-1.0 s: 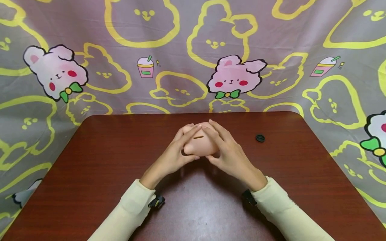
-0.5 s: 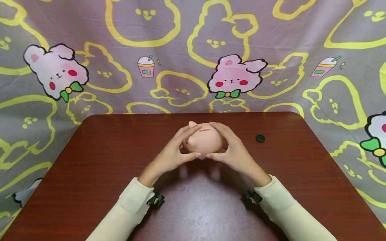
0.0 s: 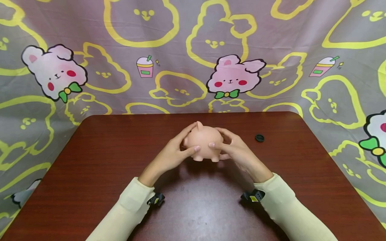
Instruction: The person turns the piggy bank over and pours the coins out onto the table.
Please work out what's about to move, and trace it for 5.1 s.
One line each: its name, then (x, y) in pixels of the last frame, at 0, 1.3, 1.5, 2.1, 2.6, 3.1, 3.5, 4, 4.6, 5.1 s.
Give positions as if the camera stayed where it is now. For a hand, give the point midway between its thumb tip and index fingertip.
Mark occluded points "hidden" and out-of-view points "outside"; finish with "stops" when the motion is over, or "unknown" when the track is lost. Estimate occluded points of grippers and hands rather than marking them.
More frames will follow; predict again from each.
left hand: (198, 135) (201, 142) (201, 143) (200, 140) (198, 135) (201, 141) (202, 143) (202, 141) (202, 142) (200, 133)

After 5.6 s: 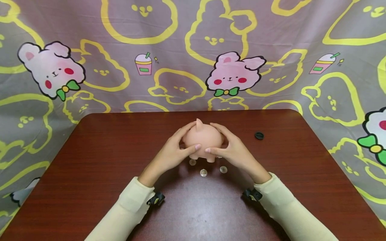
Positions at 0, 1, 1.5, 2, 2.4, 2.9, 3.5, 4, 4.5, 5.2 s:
pink piggy bank: (203, 141) (204, 134) (204, 133) (204, 134) (202, 137) (201, 137) (203, 134) (202, 132) (203, 134) (201, 140)
left hand: (198, 133) (199, 141) (198, 143) (198, 136) (196, 129) (196, 131) (199, 139) (198, 141) (198, 140) (195, 134)

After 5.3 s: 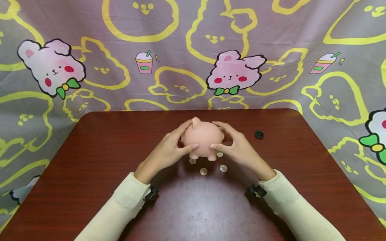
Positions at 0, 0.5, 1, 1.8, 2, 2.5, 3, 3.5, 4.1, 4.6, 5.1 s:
pink piggy bank: (202, 139) (203, 135) (203, 131) (204, 132) (203, 134) (205, 134) (204, 133) (204, 131) (204, 132) (205, 134) (206, 136)
left hand: (196, 132) (198, 136) (197, 140) (199, 139) (198, 136) (197, 130) stops

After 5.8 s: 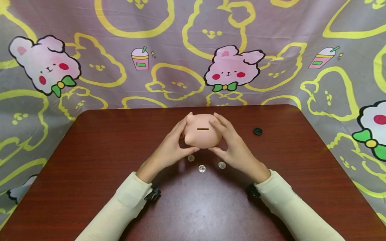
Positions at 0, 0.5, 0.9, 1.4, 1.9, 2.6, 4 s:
right hand: (210, 135) (209, 138) (210, 135) (211, 130) (212, 127) (209, 129) (208, 132)

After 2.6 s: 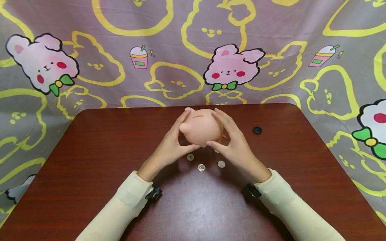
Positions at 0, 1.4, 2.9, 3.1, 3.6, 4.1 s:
pink piggy bank: (201, 127) (200, 131) (202, 135) (202, 136) (205, 131) (207, 129)
left hand: (195, 128) (197, 132) (198, 127) (199, 129) (203, 137) (204, 137)

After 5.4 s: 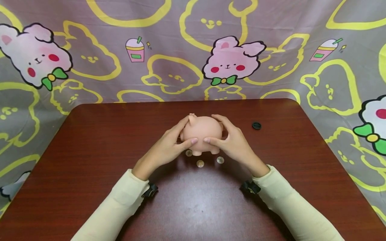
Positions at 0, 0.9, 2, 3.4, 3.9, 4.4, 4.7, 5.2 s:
pink piggy bank: (201, 133) (201, 129) (202, 130) (198, 129) (201, 124) stops
left hand: (195, 127) (198, 134) (197, 126) (196, 131) (195, 122) (195, 125) stops

